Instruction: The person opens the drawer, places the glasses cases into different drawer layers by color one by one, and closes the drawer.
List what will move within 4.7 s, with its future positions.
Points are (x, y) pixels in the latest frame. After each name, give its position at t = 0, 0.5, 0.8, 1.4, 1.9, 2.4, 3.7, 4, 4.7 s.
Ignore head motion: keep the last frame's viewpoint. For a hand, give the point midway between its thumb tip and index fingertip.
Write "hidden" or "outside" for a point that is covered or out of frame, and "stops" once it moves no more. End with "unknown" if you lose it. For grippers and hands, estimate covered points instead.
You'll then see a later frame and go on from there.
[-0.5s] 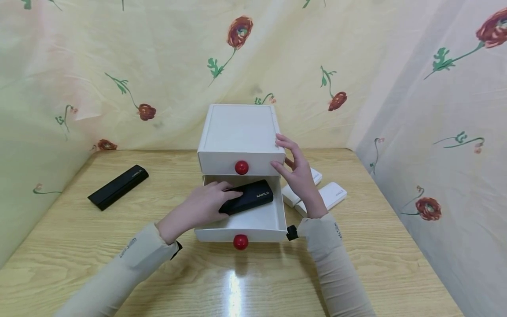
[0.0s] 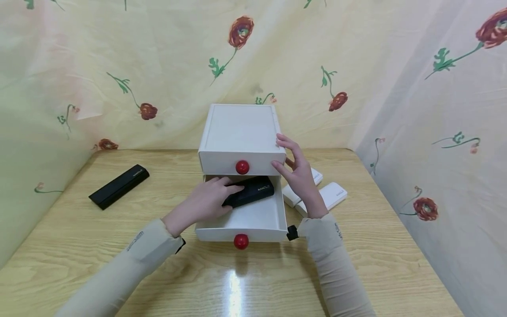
left hand: (245, 199) (247, 193) (247, 191) (246, 193) (244, 196) (235, 196) (162, 187) (147, 188) (128, 187)

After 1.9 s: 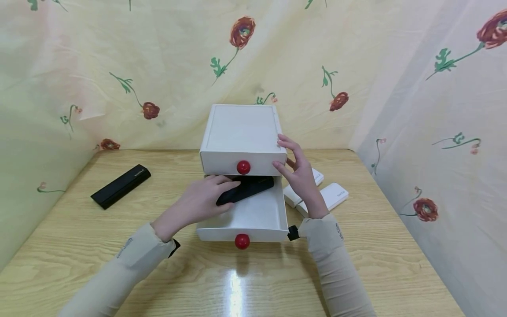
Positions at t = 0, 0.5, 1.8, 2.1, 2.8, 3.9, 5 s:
left hand: (244, 195) (236, 195) (163, 185) (149, 186) (130, 185) (129, 187) (136, 191)

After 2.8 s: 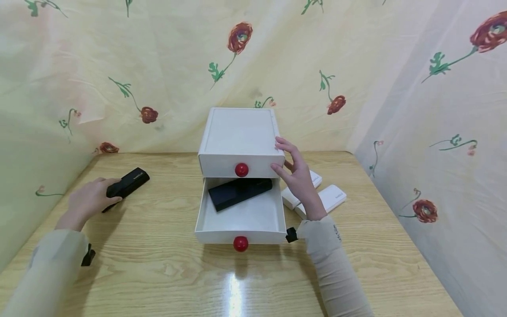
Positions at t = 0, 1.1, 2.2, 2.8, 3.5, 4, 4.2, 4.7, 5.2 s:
black glasses case: (121, 188) (122, 191) (126, 194) (131, 190) (140, 188) (153, 192) (157, 192) (178, 197) (212, 196)
left hand: (128, 190) (127, 192) (134, 196) (138, 192) (145, 194) (154, 200) (159, 202) (179, 205) (208, 205)

